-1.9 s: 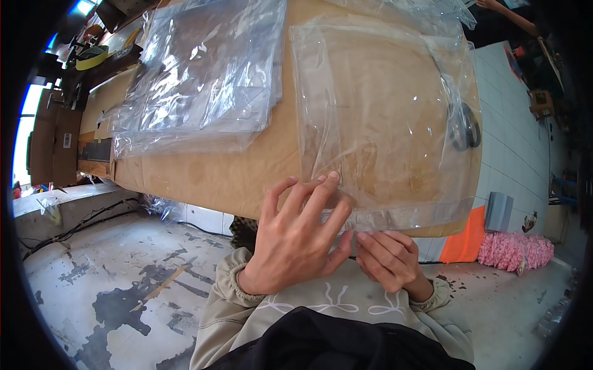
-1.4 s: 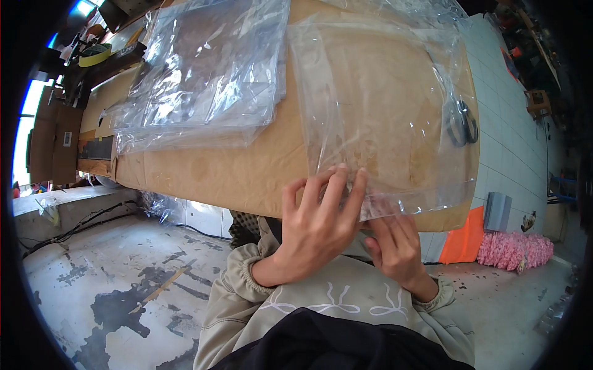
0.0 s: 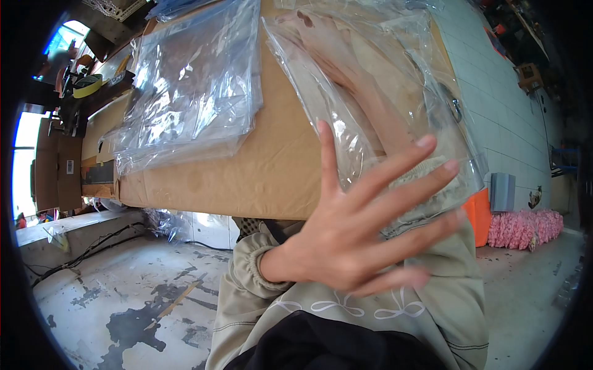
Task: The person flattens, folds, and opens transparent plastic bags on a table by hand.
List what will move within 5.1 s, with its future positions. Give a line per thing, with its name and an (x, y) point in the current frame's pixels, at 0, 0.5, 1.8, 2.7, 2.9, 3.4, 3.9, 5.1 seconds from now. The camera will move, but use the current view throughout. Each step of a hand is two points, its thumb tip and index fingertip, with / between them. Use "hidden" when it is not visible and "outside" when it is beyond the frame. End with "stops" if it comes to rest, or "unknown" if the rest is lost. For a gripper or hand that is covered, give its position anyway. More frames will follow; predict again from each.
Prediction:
transparent plastic bag: (375, 111) (387, 117) (383, 122) (367, 103) (371, 101) (384, 115) (377, 104) (382, 105)
left hand: (419, 272)/(437, 185) (386, 112)/(348, 54) (310, 79)/(300, 57) (280, 70)/(274, 54) (296, 81)/(276, 51) (334, 169)/(365, 139) (321, 75)/(310, 46) (341, 126)/(347, 108)
right hand: (287, 46)/(292, 24) (310, 54)/(304, 44) (329, 103)/(315, 70) (318, 207)/(306, 148) (323, 202)/(315, 143) (311, 77)/(317, 64) (353, 87)/(336, 85) (382, 112)/(382, 100)

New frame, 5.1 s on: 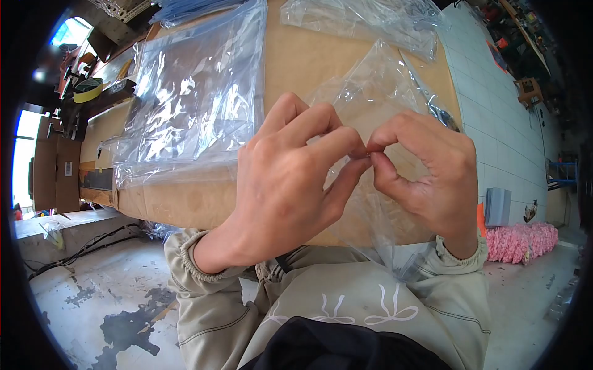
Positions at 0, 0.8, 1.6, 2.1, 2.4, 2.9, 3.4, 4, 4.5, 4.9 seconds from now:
transparent plastic bag: (385, 148) (395, 156) (401, 137) (388, 139) (340, 158) (353, 150) (358, 148) (355, 152) (350, 152) (349, 152)
left hand: (342, 165)/(350, 151) (346, 184)/(345, 164) (352, 179)/(351, 171) (343, 215)/(346, 209) (358, 287)/(372, 282) (363, 264)/(376, 256) (359, 259)/(362, 248) (356, 262)/(350, 256) (347, 259)/(360, 271) (348, 260)/(364, 266)
right hand: (384, 155)/(385, 145) (376, 171)/(374, 169) (397, 246)/(404, 199) (390, 222)/(390, 207) (405, 216)/(393, 219) (389, 263)/(391, 256) (384, 266)/(386, 263) (377, 267)/(377, 264) (374, 266)/(375, 261) (372, 264)/(374, 259)

